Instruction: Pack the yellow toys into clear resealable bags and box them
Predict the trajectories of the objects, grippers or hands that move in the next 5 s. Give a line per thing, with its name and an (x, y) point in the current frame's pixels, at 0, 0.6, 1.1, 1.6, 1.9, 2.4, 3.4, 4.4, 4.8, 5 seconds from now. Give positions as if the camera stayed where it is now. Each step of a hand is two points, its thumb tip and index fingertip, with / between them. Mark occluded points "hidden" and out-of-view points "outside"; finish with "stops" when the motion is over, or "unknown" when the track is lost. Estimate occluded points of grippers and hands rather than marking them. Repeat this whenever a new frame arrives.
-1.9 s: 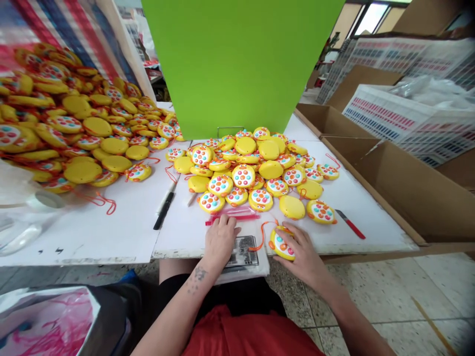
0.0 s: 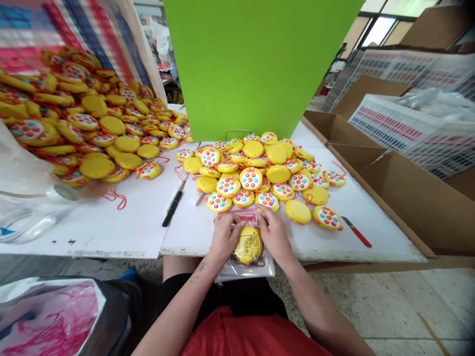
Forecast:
yellow round toy with coloured buttons: (298, 212) (298, 212) (298, 212) (298, 212) (298, 212) (298, 212) (298, 212) (293, 210) (283, 203) (271, 202)
pink peel-off strip: hidden hidden hidden hidden (272, 220) (323, 247) (337, 250) stops
left hand: (243, 221)/(241, 225) (239, 224)/(240, 227) (239, 225)/(244, 227) (239, 227)/(244, 226) (238, 221)/(240, 216) (245, 222)/(243, 221) (235, 216)/(228, 226) (245, 227)/(241, 224) (248, 227)/(245, 216) (251, 230)/(246, 210)
right hand: (260, 217)/(254, 205) (263, 213)/(261, 204) (240, 223)/(233, 214) (236, 220)/(224, 214) (280, 206)/(278, 204) (337, 235)/(329, 222) (272, 215)/(268, 212) (291, 214)/(295, 200) (289, 207)/(285, 198) (269, 210)/(267, 196)

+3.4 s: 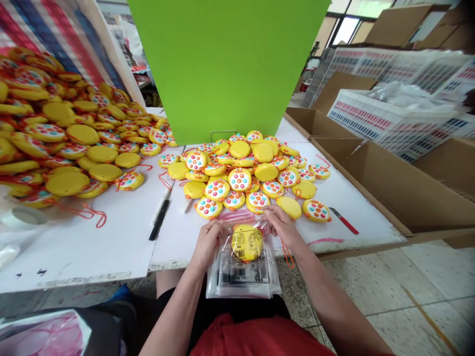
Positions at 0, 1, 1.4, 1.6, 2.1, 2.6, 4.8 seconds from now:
yellow round toy with coloured buttons: (289, 207) (284, 208) (274, 201) (262, 202) (242, 218) (240, 200) (250, 245)
left hand: (226, 222)/(220, 233) (238, 230)/(233, 228) (241, 230)/(237, 219) (244, 233)/(237, 214) (235, 232)/(234, 211) (239, 231)/(240, 220) (233, 228)/(234, 226)
right hand: (263, 216)/(259, 213) (282, 212)/(285, 198) (279, 206)/(275, 197) (260, 211)/(257, 197) (242, 221)/(240, 206) (241, 206)/(246, 194) (256, 216)/(255, 203)

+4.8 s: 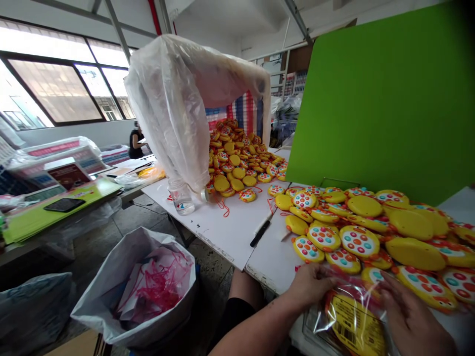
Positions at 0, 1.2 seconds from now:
clear printed resealable bag: (352, 318) (348, 331)
right hand: (386, 294)/(384, 275) (338, 279)/(327, 262)

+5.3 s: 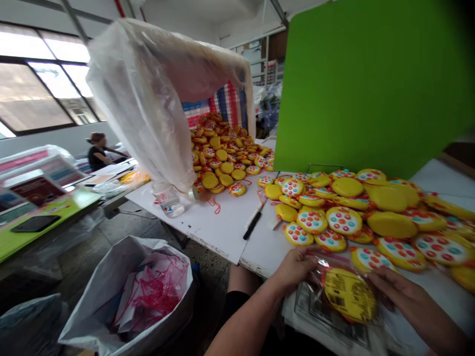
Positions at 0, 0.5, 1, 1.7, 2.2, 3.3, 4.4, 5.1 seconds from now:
yellow round toy with coloured buttons: (349, 294) outside hidden hidden hidden hidden hidden hidden
yellow round toy with coloured buttons: (373, 261) (373, 261) (366, 257) (346, 245) (340, 276) (335, 287) (335, 289) (338, 284)
clear printed resealable bag: (343, 294) outside hidden hidden hidden hidden hidden hidden
clear printed resealable bag: hidden (327, 302) (326, 300) (325, 300) (331, 299) (334, 288) (333, 295) (336, 289)
left hand: (322, 260)/(321, 250) (331, 275)/(332, 270) (333, 273)/(334, 276) (341, 277)/(335, 279) (336, 267)/(333, 267) (326, 251)/(321, 239) (321, 257)/(326, 249) (320, 252)/(319, 250)
right hand: (365, 273)/(366, 276) outside (359, 265)/(361, 242) (351, 251)/(360, 232) (379, 264)/(381, 289) (366, 259)/(356, 260) (321, 243)/(309, 237) outside/(439, 289)

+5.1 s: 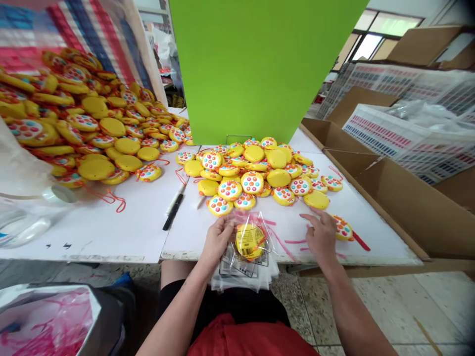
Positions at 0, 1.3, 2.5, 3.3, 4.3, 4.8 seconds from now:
yellow round toy with coloured buttons: (342, 228) (342, 228) (315, 219) (316, 220) (268, 217) (249, 227)
left hand: (236, 221)/(237, 219) (234, 222)/(234, 231) (249, 223)/(247, 224) (250, 219)/(249, 221) (247, 231)/(249, 222) (250, 232)/(248, 233)
right hand: (312, 226)/(300, 216) (267, 218)/(263, 210) (308, 225)/(315, 212) (310, 219)/(317, 215) (271, 226)/(268, 206) (249, 214)/(240, 208)

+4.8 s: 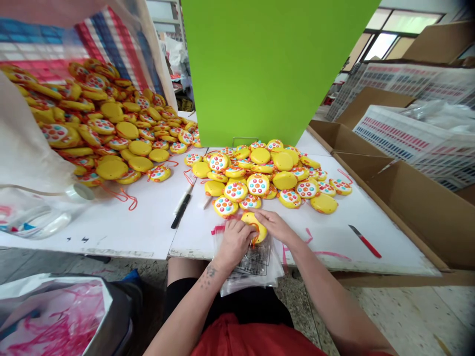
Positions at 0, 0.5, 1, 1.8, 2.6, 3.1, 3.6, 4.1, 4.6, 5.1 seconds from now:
yellow round toy with coloured buttons: (254, 227) (253, 231) (255, 255) (255, 254) (255, 251) (256, 251) (257, 250) (366, 181) hidden hidden
clear printed resealable bag: (250, 257) (250, 254) (254, 253) (253, 257) (258, 253) (257, 251) (257, 252) (376, 183) hidden hidden
stack of clear printed bags: (251, 266) (251, 266) (251, 266) (251, 266) (251, 266) (251, 266) (251, 266) (251, 266) (252, 265) (261, 249)
left hand: (255, 233)/(253, 234) (254, 230)/(253, 232) (255, 226)/(253, 221) (245, 228)/(253, 228) (248, 226)/(246, 227) (246, 229)/(246, 225) (238, 226)/(236, 236) (249, 227)/(244, 235) (237, 299)/(244, 258) (256, 276)/(257, 246)
right hand: (254, 215)/(246, 209) (269, 223)/(264, 212) (267, 219)/(265, 202) (247, 224)/(238, 207) (334, 229)/(328, 216) (272, 227)/(272, 225) (279, 221)/(275, 220) (370, 212)/(393, 203) (257, 231)/(260, 213) (243, 227)/(244, 211)

